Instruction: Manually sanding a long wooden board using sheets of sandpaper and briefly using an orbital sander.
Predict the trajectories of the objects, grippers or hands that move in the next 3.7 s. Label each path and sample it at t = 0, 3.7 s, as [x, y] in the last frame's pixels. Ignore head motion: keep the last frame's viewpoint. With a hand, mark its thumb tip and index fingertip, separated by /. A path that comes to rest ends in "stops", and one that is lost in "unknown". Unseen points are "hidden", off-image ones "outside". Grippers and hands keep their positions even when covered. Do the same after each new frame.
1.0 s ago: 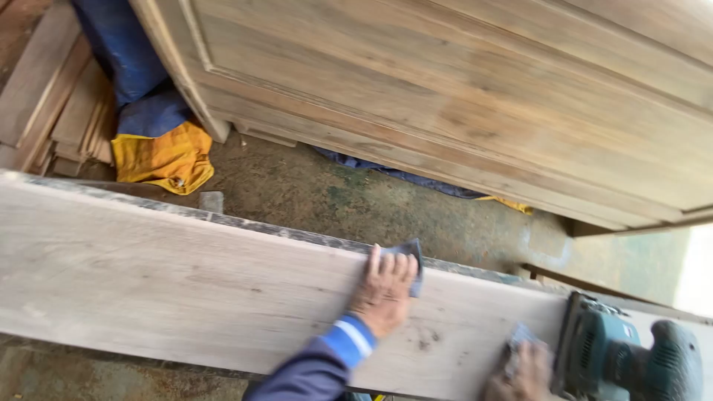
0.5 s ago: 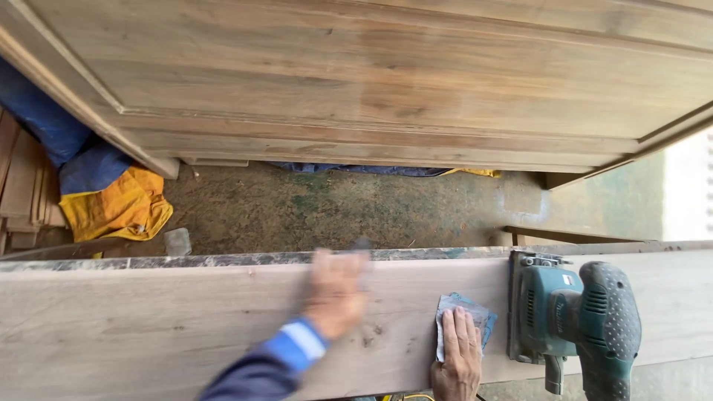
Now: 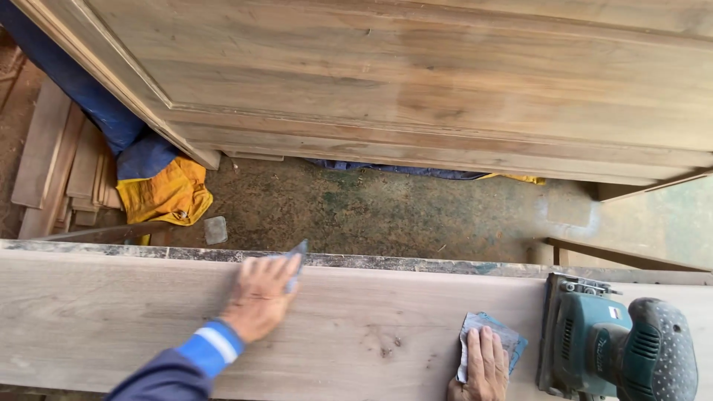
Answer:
gray sandpaper sheet: [285, 267] [43, 272]
folded blue-edged sandpaper: [490, 345] [251, 310]
left hand: [299, 284]/[306, 257] [52, 299]/[51, 270]
right hand: [465, 374]/[475, 332] [240, 331]/[241, 307]

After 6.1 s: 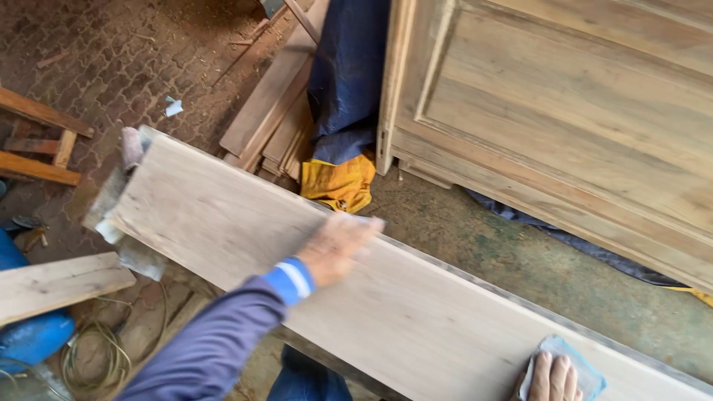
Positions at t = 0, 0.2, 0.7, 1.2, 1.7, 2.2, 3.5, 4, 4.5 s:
gray sandpaper sheet: [359, 231] [214, 188] [147, 160] [137, 158] [138, 156] [134, 158] [114, 152] [115, 151] [107, 150]
folded blue-edged sandpaper: [564, 371] [562, 349] [288, 210] [230, 167] [207, 145] [179, 128] [193, 148] [161, 154] [199, 183]
left hand: [362, 249]/[379, 221] [221, 208]/[236, 178] [174, 182]/[167, 153] [159, 175]/[150, 150] [157, 177]/[149, 149] [155, 176]/[141, 150] [134, 172]/[118, 147] [128, 166]/[116, 144] [123, 168]/[112, 145]
right hand: [527, 369]/[547, 354] [489, 340]/[511, 316] [281, 231]/[271, 201] [228, 188]/[212, 162] [208, 169]/[188, 146] [175, 153]/[165, 131] [191, 169]/[180, 149] [159, 178]/[146, 155] [184, 210]/[178, 177]

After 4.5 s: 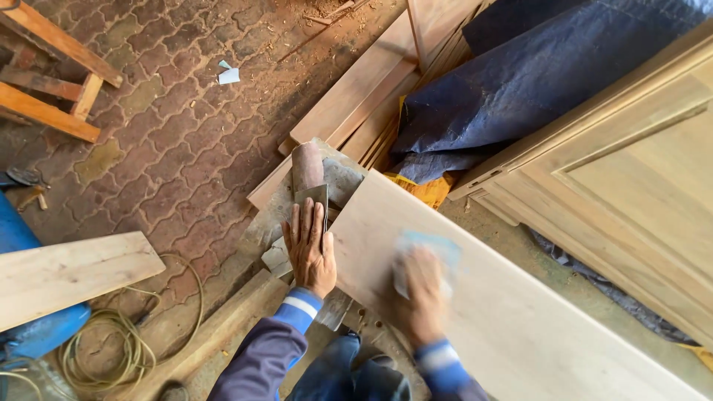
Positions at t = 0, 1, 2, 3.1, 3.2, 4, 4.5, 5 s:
gray sandpaper sheet: [311, 208] [347, 172] [428, 165] [377, 205] [419, 239] [418, 214] [434, 181] [440, 172]
folded blue-edged sandpaper: [426, 264] [410, 310] [358, 217] [365, 247] [409, 273] [577, 362] [551, 348] [551, 320]
left hand: [328, 232]/[319, 204] [345, 193]/[355, 163] [417, 172]/[436, 169] [352, 205]/[386, 204] [381, 235]/[423, 243] [393, 216]/[424, 216] [410, 197]/[442, 184] [416, 189]/[445, 175]
right hand: [396, 287]/[404, 255] [394, 338]/[399, 291] [343, 226]/[361, 200] [350, 228]/[362, 222] [396, 267]/[409, 258] [546, 333]/[557, 324] [541, 332]/[550, 324] [536, 309]/[549, 299]

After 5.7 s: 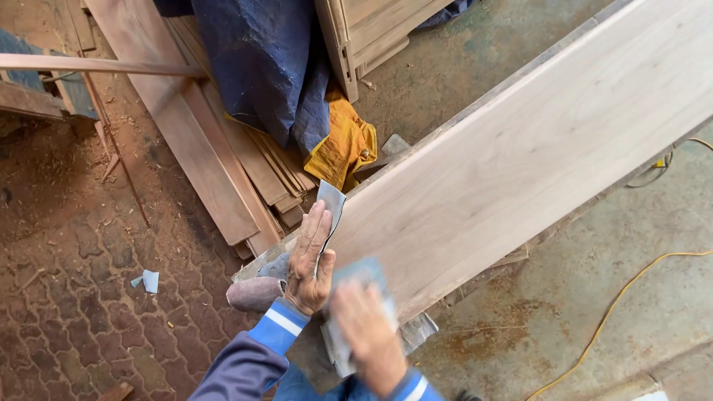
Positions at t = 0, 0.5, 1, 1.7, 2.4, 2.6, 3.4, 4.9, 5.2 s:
gray sandpaper sheet: [326, 214] [324, 219] [326, 220] [318, 220] [322, 218] [344, 237] [381, 288] [564, 141] [396, 281]
folded blue-edged sandpaper: [360, 303] [381, 334] [370, 336] [509, 224] [370, 273] [522, 187] [475, 230] [597, 52] [486, 173]
left hand: [330, 249]/[328, 213] [327, 254]/[327, 219] [329, 252]/[329, 219] [320, 252]/[321, 214] [328, 251]/[321, 213] [370, 262]/[352, 226] [418, 301]/[381, 279] [560, 167]/[543, 148] [420, 260]/[386, 276]
right hand: [346, 315]/[334, 292] [378, 353]/[364, 326] [375, 346]/[357, 327] [487, 226]/[479, 225] [367, 307]/[341, 280] [515, 206]/[499, 188] [482, 245]/[456, 235] [593, 72]/[586, 67] [500, 187]/[475, 191]

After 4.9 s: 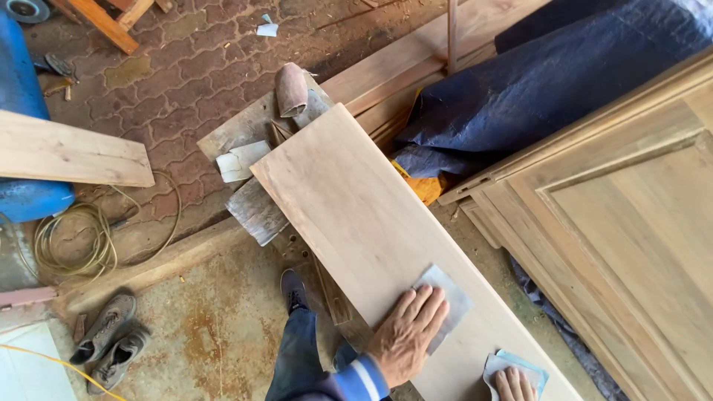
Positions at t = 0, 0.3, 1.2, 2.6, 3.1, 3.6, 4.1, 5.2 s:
gray sandpaper sheet: [437, 302] [310, 165] [304, 153] [301, 148] [301, 150] [298, 152] [291, 157] [290, 157]
folded blue-edged sandpaper: [515, 376] [403, 248] [410, 240] [378, 231] [385, 233] [412, 254] [379, 179] [386, 173]
left hand: [414, 303]/[429, 286] [328, 188]/[314, 156] [322, 175]/[308, 145] [318, 171]/[303, 142] [318, 172]/[303, 144] [315, 178]/[299, 147] [311, 181]/[290, 154] [312, 183]/[289, 152]
right hand: [496, 377]/[500, 368] [391, 264]/[387, 239] [399, 256]/[395, 231] [369, 243]/[360, 218] [376, 246]/[369, 220] [401, 266]/[397, 242] [380, 206]/[364, 172] [389, 195]/[370, 160]

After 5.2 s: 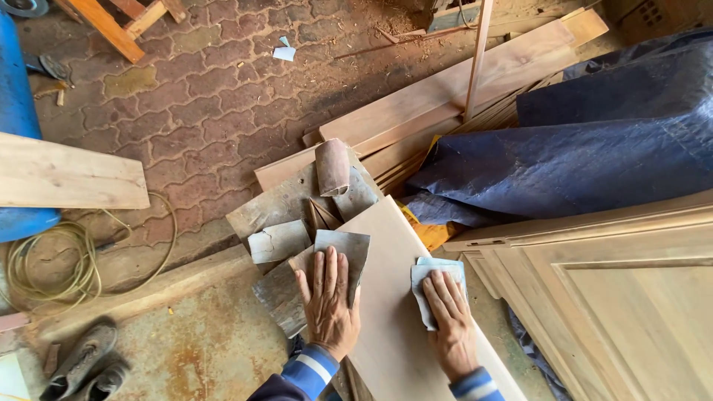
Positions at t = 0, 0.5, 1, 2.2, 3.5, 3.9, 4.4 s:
folded blue-edged sandpaper: [439, 290] [443, 284] [419, 252] [374, 209] [456, 299] [423, 262] [457, 321]
right hand: [439, 312]/[425, 274] [448, 295]/[437, 268] [431, 273]/[411, 246] [369, 233]/[360, 202] [471, 327]/[456, 285] [427, 285]/[433, 247] [451, 341]/[470, 309]

